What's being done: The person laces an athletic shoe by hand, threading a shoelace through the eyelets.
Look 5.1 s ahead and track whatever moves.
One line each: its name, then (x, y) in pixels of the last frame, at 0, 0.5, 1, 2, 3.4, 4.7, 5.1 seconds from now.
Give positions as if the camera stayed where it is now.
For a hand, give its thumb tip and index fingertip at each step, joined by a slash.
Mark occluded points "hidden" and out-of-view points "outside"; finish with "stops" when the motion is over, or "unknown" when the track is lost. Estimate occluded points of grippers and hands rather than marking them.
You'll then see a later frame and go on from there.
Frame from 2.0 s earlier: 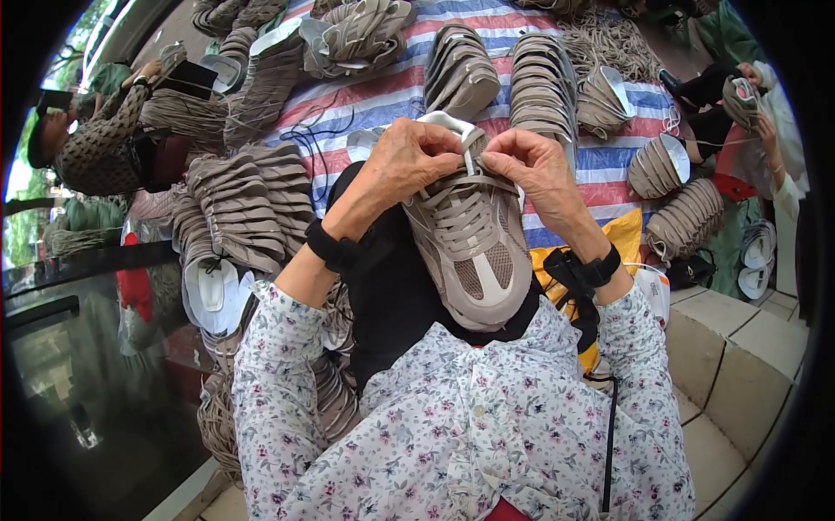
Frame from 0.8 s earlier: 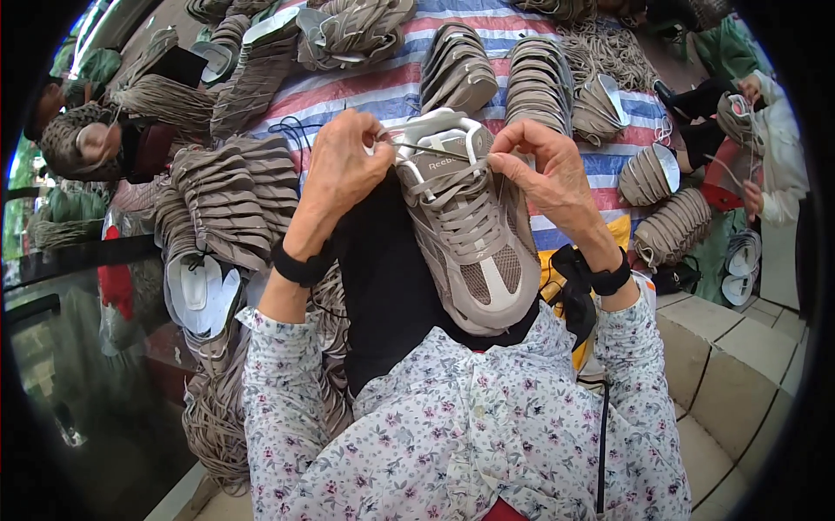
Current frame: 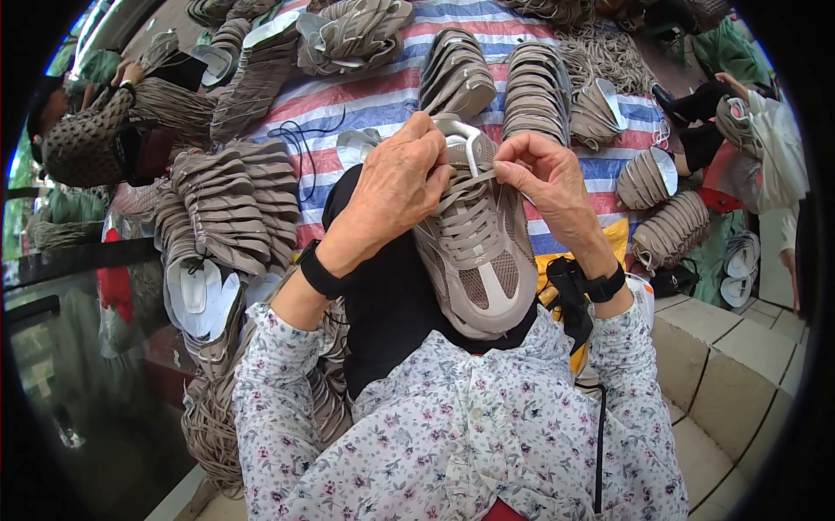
taupe mesh sneaker upper: (474, 234) (470, 230) (467, 229) (461, 224) (479, 214) (588, 232) (611, 240)
flat taupe shoelace: (465, 193) (436, 172) (428, 170) (447, 189) (461, 192) (532, 198) (579, 195)
left hand: (443, 167)/(435, 161) (292, 175)/(286, 179) (281, 211)/(277, 216) (420, 140)/(415, 145) (466, 165)/(459, 153) (551, 156)/(545, 135) (474, 133)/(481, 115)
right hand: (499, 165)/(498, 161) (489, 158)/(486, 157) (491, 155)/(482, 148) (515, 204)/(509, 187) (541, 201)/(522, 194) (583, 204)/(562, 183) (626, 207)/(611, 186)

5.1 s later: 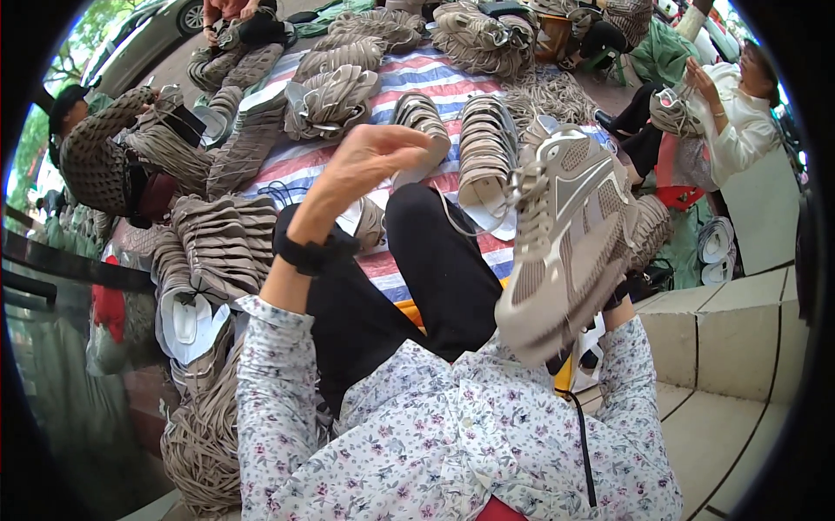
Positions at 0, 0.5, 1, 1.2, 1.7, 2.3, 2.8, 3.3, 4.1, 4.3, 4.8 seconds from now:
taupe mesh sneaker upper: (568, 241) (451, 203) (428, 212) (423, 208) (442, 213) (445, 201) (421, 177) (422, 180) (416, 155) stops
taupe mesh sneaker upper with white lining: (367, 225) (367, 225) (367, 225) (367, 225) (367, 225) (367, 225) (367, 225) (367, 225) (367, 225) (323, 232) (331, 183)
left hand: (424, 155)/(430, 144) (387, 171)/(391, 172) (380, 185)/(383, 175) (376, 200)/(380, 182) (375, 213)/(381, 189) (373, 213)/(379, 189) (382, 207)/(386, 184) (382, 204)/(385, 179) (430, 186)/(424, 177) (304, 258)/(307, 264) (313, 176)/(331, 150)
right hand: (574, 208)/(558, 194) (472, 194)/(479, 200) (457, 204)/(459, 202) (449, 200)/(448, 197) (470, 196)/(464, 194) (454, 203)/(456, 192) (415, 180)/(422, 189) (417, 168)/(426, 178) (386, 227)/(375, 221) (349, 237)/(345, 235) (342, 185)/(347, 171)

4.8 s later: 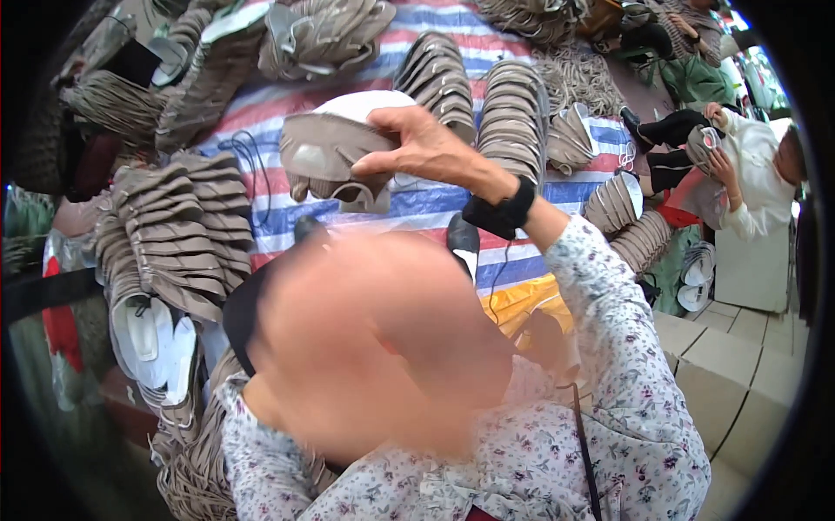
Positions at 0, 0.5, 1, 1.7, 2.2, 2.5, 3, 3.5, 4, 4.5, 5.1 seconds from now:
taupe mesh sneaker upper with white lining: (342, 154) (530, 157) (468, 264) (462, 281) (476, 302) (481, 301) (480, 298) (486, 312) (476, 307) (473, 306) (472, 316)
left hand: (444, 368)/(463, 261) (238, 161)/(291, 103) (418, 292)/(395, 250) (411, 343)/(412, 318) (438, 273)/(429, 236) (436, 255)/(432, 239) (426, 245)/(416, 239) (472, 337)/(476, 271) (458, 279)/(446, 248) (454, 280)/(444, 240) (419, 301)/(426, 268)
right hand: (363, 169)/(371, 146) (719, 113)/(671, 49) (548, 146)/(512, 161) (468, 169)/(442, 168) (461, 177)/(435, 185) (483, 196)/(468, 193) (510, 185)/(494, 206) (520, 244)/(507, 232) (496, 298)/(496, 263) (491, 274)/(506, 254) (463, 302)/(466, 288)

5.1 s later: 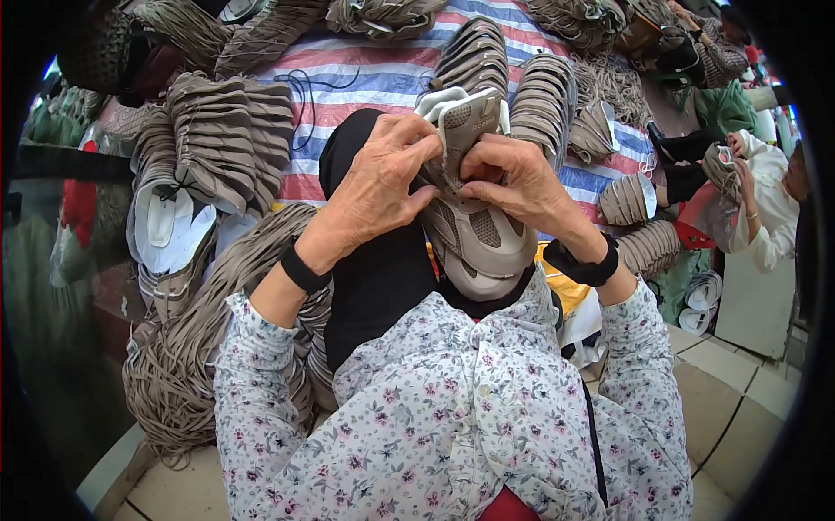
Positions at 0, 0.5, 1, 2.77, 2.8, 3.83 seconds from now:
left hand: (428, 188)/(438, 151) (415, 198)/(428, 182) (418, 189)/(436, 171) (361, 168)/(373, 141) (353, 167)/(361, 143) (276, 268)/(284, 271)
right hand: (467, 192)/(470, 178) (459, 192)/(465, 181) (462, 195)/(459, 182) (446, 169)/(436, 151) (451, 167)/(440, 148) (467, 150)/(449, 135)

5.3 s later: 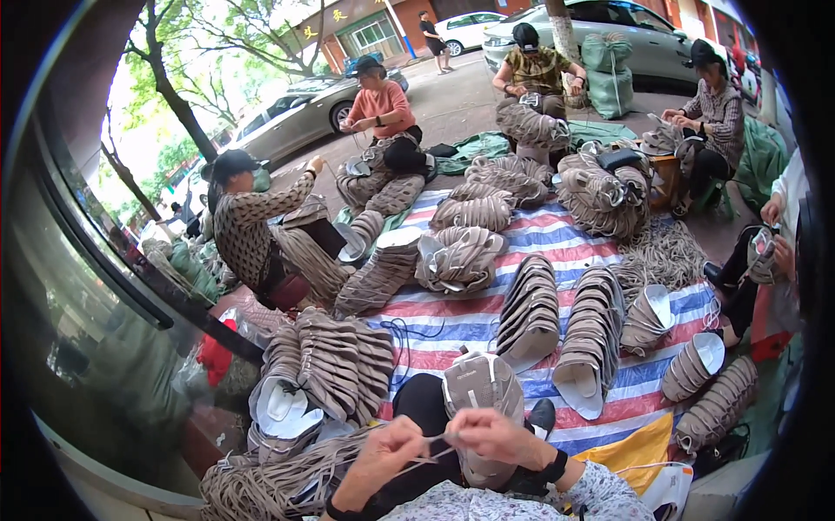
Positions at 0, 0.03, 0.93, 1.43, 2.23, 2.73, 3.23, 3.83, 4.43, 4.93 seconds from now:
taupe mesh sneaker upper with white lining: (483, 410) (483, 410) (483, 410) (483, 410) (483, 410) (483, 410) (483, 410) (478, 423) (471, 424) (462, 425)
flat taupe shoelace: (434, 440) (434, 434) (476, 416) (486, 427) (487, 432) (489, 436) (496, 440) (485, 441) (478, 440) (460, 457)
left hand: (421, 441)/(423, 452) (415, 438)/(416, 449) (249, 395)/(252, 397) (258, 398)/(261, 401) (493, 443)/(487, 451) (357, 405)/(368, 413) (373, 514)/(378, 511) (433, 449)/(442, 450) (434, 442)/(445, 439) (435, 442)/(447, 437)
right hand: (462, 431)/(455, 436) (465, 422)/(457, 425) (691, 360)/(690, 351) (729, 382)/(730, 375) (487, 429)/(483, 430) (608, 419)/(608, 421) (589, 419)/(585, 424) (503, 421)/(502, 419) (499, 423)/(494, 418) (482, 436)/(476, 427)

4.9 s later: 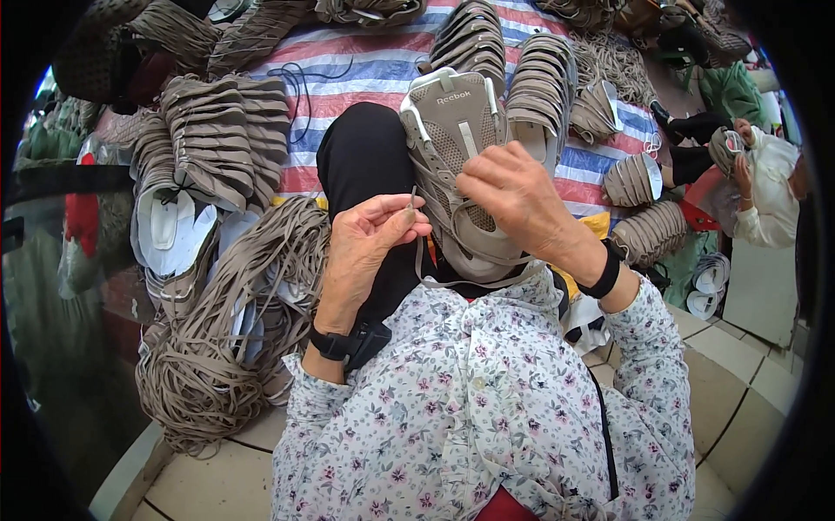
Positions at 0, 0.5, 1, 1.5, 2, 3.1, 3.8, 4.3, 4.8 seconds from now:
flat taupe shoelace: (450, 228) (445, 234) (463, 202) (369, 183) (279, 243) (291, 253) (452, 172) (457, 173) (422, 220)
left hand: (409, 208)/(418, 198) (411, 198)/(420, 192) (446, 164)/(462, 154) (125, 238)/(126, 225) unknown
right hand: (481, 193)/(475, 179) (459, 191)/(457, 186) (451, 148)/(450, 136) (490, 129)/(486, 127) (483, 136)/(476, 135) (461, 185)/(451, 181) (638, 128)/(621, 110) (578, 213)/(574, 210) (409, 196)/(366, 176)

